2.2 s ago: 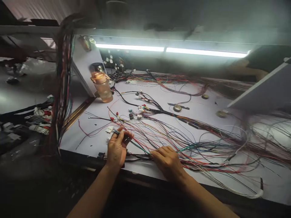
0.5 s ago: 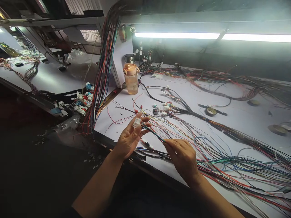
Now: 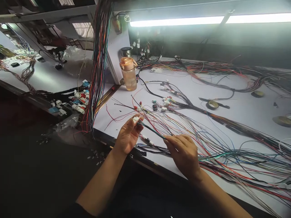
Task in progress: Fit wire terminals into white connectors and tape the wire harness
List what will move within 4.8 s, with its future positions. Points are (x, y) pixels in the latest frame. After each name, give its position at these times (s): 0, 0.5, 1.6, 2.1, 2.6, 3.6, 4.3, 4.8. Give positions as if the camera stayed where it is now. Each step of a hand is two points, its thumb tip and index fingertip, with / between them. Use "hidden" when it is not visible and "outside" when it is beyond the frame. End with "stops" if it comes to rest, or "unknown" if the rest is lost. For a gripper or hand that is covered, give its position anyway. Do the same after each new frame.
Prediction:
white connector with green and black wires: (136, 120) (138, 120) hidden hidden (137, 121) (133, 122) (132, 123) (129, 125)
right hand: (184, 144)/(181, 143) (185, 144)/(183, 143) (185, 188)/(176, 179) unknown

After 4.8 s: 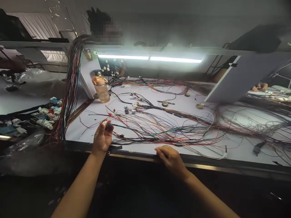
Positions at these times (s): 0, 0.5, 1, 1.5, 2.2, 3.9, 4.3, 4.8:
white connector with green and black wires: (105, 124) (110, 123) (110, 125) (110, 125) (108, 127) (109, 119) stops
black taped harness branch with connector cluster: (139, 98) (139, 98) (139, 98) (142, 97) (140, 98) (144, 86) (141, 96) (145, 94)
left hand: (119, 126)/(122, 123) (117, 126)/(120, 125) (117, 128)/(120, 126) (117, 127)/(120, 126) (117, 128)/(120, 127) (119, 122)/(120, 121) stops
right hand: (175, 155)/(172, 155) (174, 127)/(170, 128) (165, 104)/(163, 106) (157, 104)/(157, 100) (156, 102)/(157, 101) (147, 102)/(142, 97) (156, 102)/(156, 99) (160, 98)/(161, 97)

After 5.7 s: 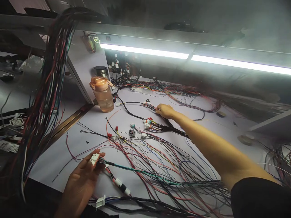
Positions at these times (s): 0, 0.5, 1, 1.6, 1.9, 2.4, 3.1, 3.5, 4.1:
white connector with green and black wires: (95, 159) (94, 159) (94, 160) (93, 159) (88, 161) (83, 163) (97, 154) stops
white connector on thin orange and black lead: (119, 104) (119, 104) (119, 104) (119, 104) (119, 104) (119, 104) (119, 104) (123, 97) (126, 84)
left hand: (109, 163)/(114, 155) (110, 164)/(113, 155) (110, 163)/(113, 155) (109, 166)/(114, 155) (108, 169)/(112, 158) (108, 175)/(111, 161) (124, 150)/(123, 143) (142, 110)/(142, 105) (149, 92)/(145, 88)
right hand: (174, 115)/(174, 117) (165, 115)/(167, 113) (161, 115)/(163, 114) (165, 117)/(163, 113) (173, 154)/(167, 146) (168, 185)/(166, 183) (167, 180)/(167, 182) (167, 178)/(166, 180) (170, 172)/(168, 177)

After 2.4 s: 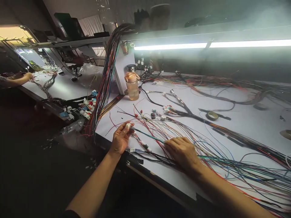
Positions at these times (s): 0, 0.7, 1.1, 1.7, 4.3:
white connector on thin orange and black lead: (147, 92) (147, 92) (151, 86) (153, 76) (156, 75)
left hand: (145, 130)/(146, 125) (153, 121)/(152, 118) (165, 97)/(166, 93) (171, 82)/(168, 79) (171, 86)/(167, 83)
right hand: (184, 146)/(182, 147) (183, 144)/(183, 146) (183, 144)/(183, 145) (186, 140)/(184, 144) unknown

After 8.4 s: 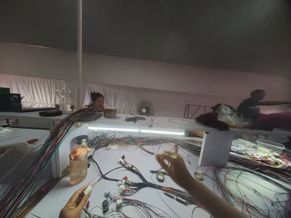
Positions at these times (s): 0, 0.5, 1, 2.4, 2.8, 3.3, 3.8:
white connector on thin orange and black lead: (88, 190) (88, 189) (88, 189) (85, 191) (87, 191) (91, 188) (95, 185)
right hand: (174, 161)/(172, 162) (173, 125)/(172, 123) (178, 126)/(174, 121) (179, 121)/(177, 121) (180, 129)/(172, 122) (184, 124)/(181, 122) (191, 126)/(189, 125)

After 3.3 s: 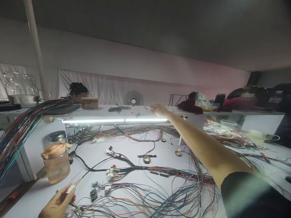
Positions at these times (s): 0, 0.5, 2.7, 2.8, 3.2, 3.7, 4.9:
white connector on thin orange and black lead: (70, 189) (75, 185) hidden (70, 182) (62, 199) stops
right hand: (168, 113)/(166, 111) (174, 114)/(173, 113) (165, 201)/(161, 193) (165, 201)/(161, 192) (166, 204)/(162, 194) (166, 205)/(162, 195) outside

